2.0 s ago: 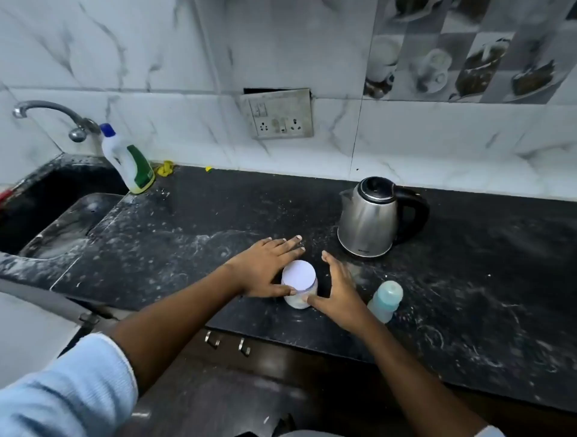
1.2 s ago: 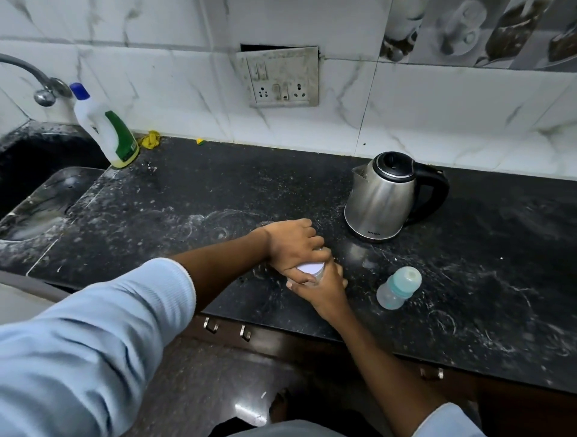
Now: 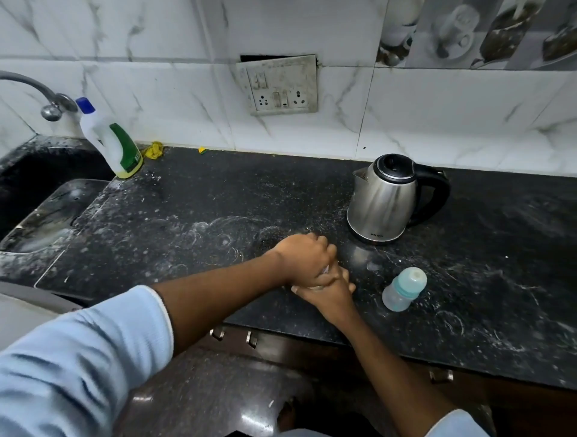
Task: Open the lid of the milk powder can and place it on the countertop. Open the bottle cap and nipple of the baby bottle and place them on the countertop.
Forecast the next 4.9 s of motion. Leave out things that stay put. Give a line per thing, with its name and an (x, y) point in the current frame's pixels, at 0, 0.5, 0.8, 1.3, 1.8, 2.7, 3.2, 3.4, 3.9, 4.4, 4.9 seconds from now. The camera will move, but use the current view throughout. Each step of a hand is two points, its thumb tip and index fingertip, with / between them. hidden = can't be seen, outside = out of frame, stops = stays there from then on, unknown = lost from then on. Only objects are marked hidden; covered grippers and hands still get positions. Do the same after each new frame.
lavender round lid: (315, 262) (317, 261) (320, 259) (260, 256) (259, 272) stops
clear bottle cap: (413, 279) (413, 279) (413, 279) (413, 279) (413, 279) (413, 279) (409, 279) (409, 283) (422, 262) (477, 263) (457, 275)
left hand: (338, 275)/(321, 251) (319, 281)/(329, 240) (319, 279)/(318, 245) (275, 273)/(249, 215) (273, 292)/(245, 234) (423, 309)/(393, 257) (423, 301)/(407, 282) (419, 301)/(406, 282) (422, 303)/(405, 279) (428, 303)/(410, 277) (429, 302)/(409, 278)
right hand: (292, 288)/(313, 259) (292, 289)/(321, 256) (293, 288)/(318, 258) (290, 290)/(318, 254) (292, 291)/(317, 254) (427, 264)/(421, 256) (405, 290)/(406, 267) (413, 293)/(399, 264) (426, 273)/(407, 248) (470, 268)/(481, 239) (451, 289)/(460, 285)

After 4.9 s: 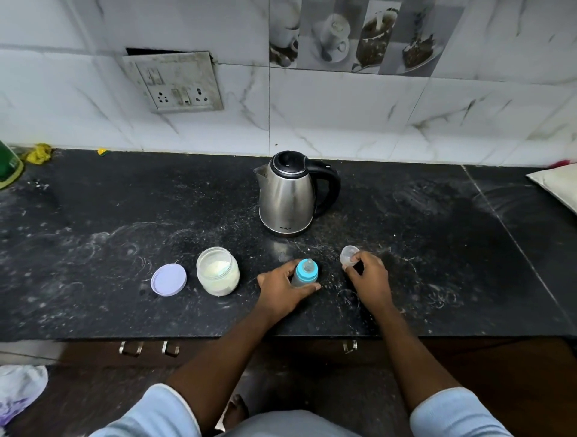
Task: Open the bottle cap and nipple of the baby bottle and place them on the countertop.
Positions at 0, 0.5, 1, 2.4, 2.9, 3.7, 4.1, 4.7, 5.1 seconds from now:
bottle nipple with teal ring: (307, 269) (306, 270) (303, 265) (307, 268) (307, 268) (307, 267) (307, 269) (362, 268) (353, 277)
right hand: (347, 269)/(353, 265) (348, 256)/(351, 247) (295, 274)/(305, 256) (297, 281)/(316, 247) (298, 280)/(315, 248) (300, 277)/(304, 254) (300, 280)/(304, 256) (352, 277)/(362, 256) (347, 289)/(355, 273)

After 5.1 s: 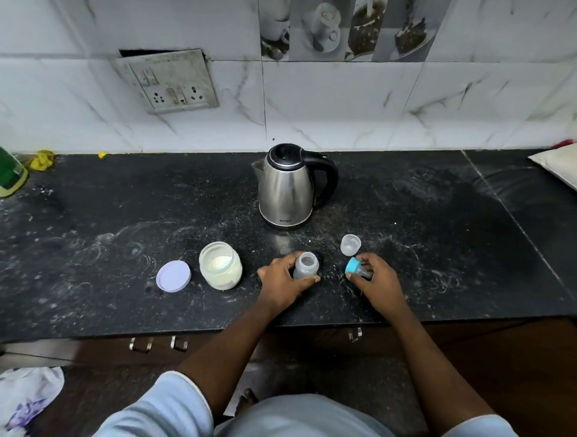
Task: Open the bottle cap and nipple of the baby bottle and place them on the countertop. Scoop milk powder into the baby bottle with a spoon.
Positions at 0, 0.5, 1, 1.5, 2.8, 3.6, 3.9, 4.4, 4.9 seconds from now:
clear jar of milk powder: (221, 266) (221, 266) (221, 266) (221, 266) (213, 267) (203, 258) (203, 258) (206, 257) (210, 260)
mint green measuring spoon: (226, 264) (226, 264) (226, 264) (226, 264) hidden (197, 257) (200, 253) (198, 258) hidden
left hand: (319, 277)/(308, 256) (319, 278)/(307, 256) (321, 279)/(308, 258) (277, 267)/(268, 245) (228, 282)/(207, 251) (219, 268)/(191, 240) (217, 268)/(190, 241) (218, 273)/(192, 244) (225, 275)/(200, 246)
right hand: (349, 277)/(356, 261) (351, 282)/(359, 261) (338, 264)/(341, 250) (291, 242)/(288, 234) (226, 252)/(226, 248) (209, 246)/(211, 242) (223, 268)/(219, 264) (222, 275)/(221, 271) (212, 262)/(213, 268)

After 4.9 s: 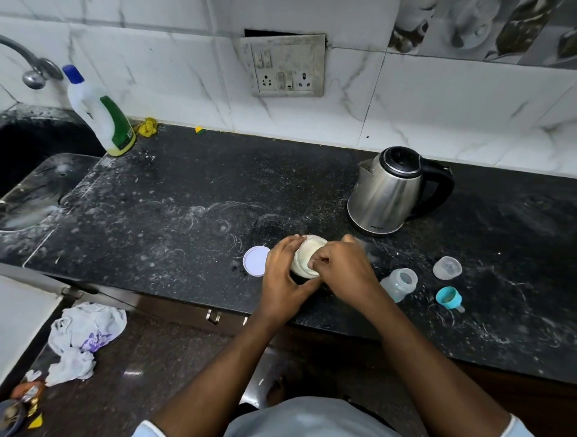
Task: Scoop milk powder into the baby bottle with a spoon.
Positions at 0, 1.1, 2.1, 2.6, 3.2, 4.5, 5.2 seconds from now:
mint green measuring spoon: hidden (362, 251) (426, 279) (423, 278) (420, 278) (417, 279) (416, 281)
left hand: (322, 276)/(302, 241) (327, 278)/(301, 246) (425, 298)/(396, 266) (416, 294)/(399, 269) stops
right hand: (313, 260)/(311, 266) (381, 250)/(376, 258) (450, 288)/(447, 287) (447, 288)/(446, 284) (445, 285)/(445, 281) (441, 290)/(439, 283) (443, 286)/(441, 282)

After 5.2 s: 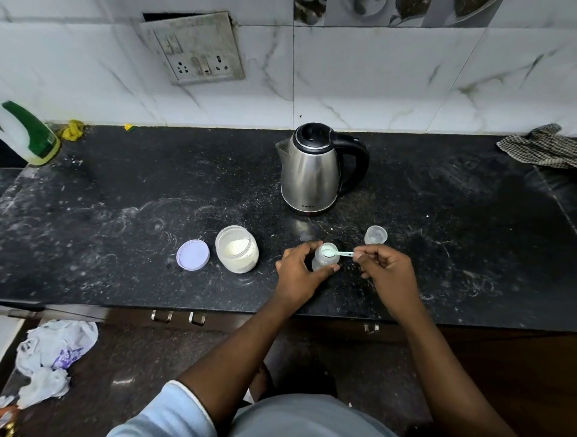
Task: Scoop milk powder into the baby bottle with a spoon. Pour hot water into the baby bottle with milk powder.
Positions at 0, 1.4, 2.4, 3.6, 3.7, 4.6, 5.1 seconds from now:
clear baby bottle: (325, 258) (316, 263) (325, 258) (310, 232) (311, 231) (316, 233) (318, 232)
mint green measuring spoon: (339, 253) (241, 251) stops
steel electric kettle: (312, 170) (312, 170) (311, 172) (407, 192) stops
left hand: (337, 267)/(323, 245) (321, 265)/(309, 248) (338, 267)/(325, 250) (328, 237)/(316, 210) (329, 237)/(320, 211) (337, 239)/(328, 213) (338, 238)/(331, 214)
right hand: (358, 255)/(354, 251) (279, 199)/(276, 206) (361, 138)/(355, 149) (467, 81)/(477, 121) (468, 82)/(481, 121) (453, 82)/(496, 103) (441, 88)/(488, 104)

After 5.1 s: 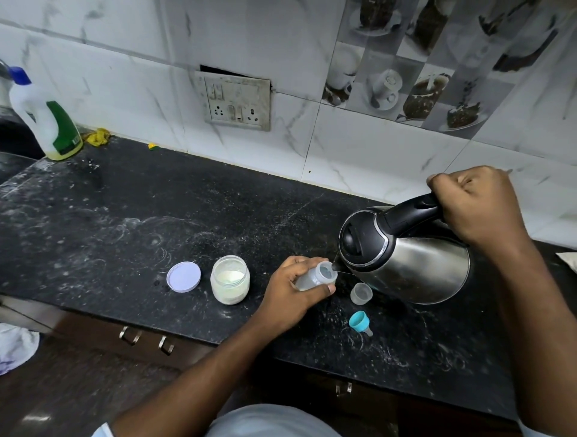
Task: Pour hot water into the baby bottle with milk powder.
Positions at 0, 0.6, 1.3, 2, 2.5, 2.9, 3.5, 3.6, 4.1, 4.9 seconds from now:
clear baby bottle: (316, 277) (315, 278) (312, 277) (315, 278) (315, 278) (316, 277) (318, 276) (318, 275) (316, 282) (313, 302)
steel electric kettle: (404, 258) (404, 257) (403, 257) (400, 260) (399, 261) (399, 261) (400, 261) (399, 262) (391, 239) (320, 225)
left hand: (333, 286)/(330, 262) (333, 286)/(330, 262) (328, 287)/(325, 264) (332, 287)/(330, 265) (332, 287)/(330, 266) (332, 285)/(329, 265) (333, 285)/(331, 264) (333, 284)/(331, 263) (327, 290)/(325, 267) (327, 310)/(321, 289)
right hand: (437, 181)/(471, 200) (436, 181)/(468, 200) (429, 184)/(457, 200) (424, 188)/(452, 204) (423, 189)/(452, 207) (422, 191)/(451, 208) (427, 193)/(453, 209) (430, 194)/(459, 212) (465, 181)/(461, 209) (373, 211)/(369, 214)

